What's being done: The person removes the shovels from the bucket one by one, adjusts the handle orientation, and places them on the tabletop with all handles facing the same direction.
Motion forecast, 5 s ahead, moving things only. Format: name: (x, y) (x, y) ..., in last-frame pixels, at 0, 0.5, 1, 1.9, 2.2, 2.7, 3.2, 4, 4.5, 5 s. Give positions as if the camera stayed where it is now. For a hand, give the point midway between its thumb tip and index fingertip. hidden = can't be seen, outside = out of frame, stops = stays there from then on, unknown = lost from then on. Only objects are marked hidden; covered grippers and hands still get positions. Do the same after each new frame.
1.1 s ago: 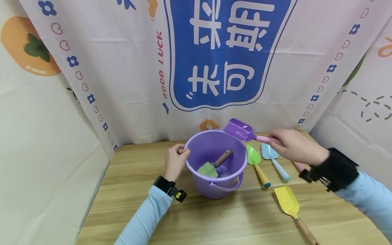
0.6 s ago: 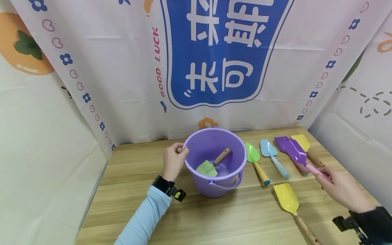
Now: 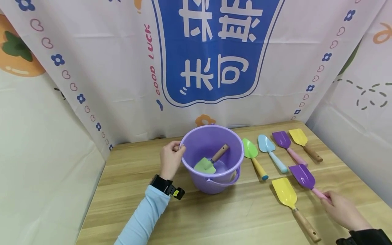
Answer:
purple shovel with pink handle: (308, 182) (309, 187) (309, 188) stops
pale green shovel with wooden handle: (209, 163) (209, 163) (209, 163) (209, 163) (209, 163) (211, 168) (213, 168) (252, 141) (311, 155) (335, 188)
right hand: (315, 196) (314, 200) (311, 192) (211, 147) (210, 159) (214, 167) (214, 165) (254, 145) (310, 163) (335, 194)

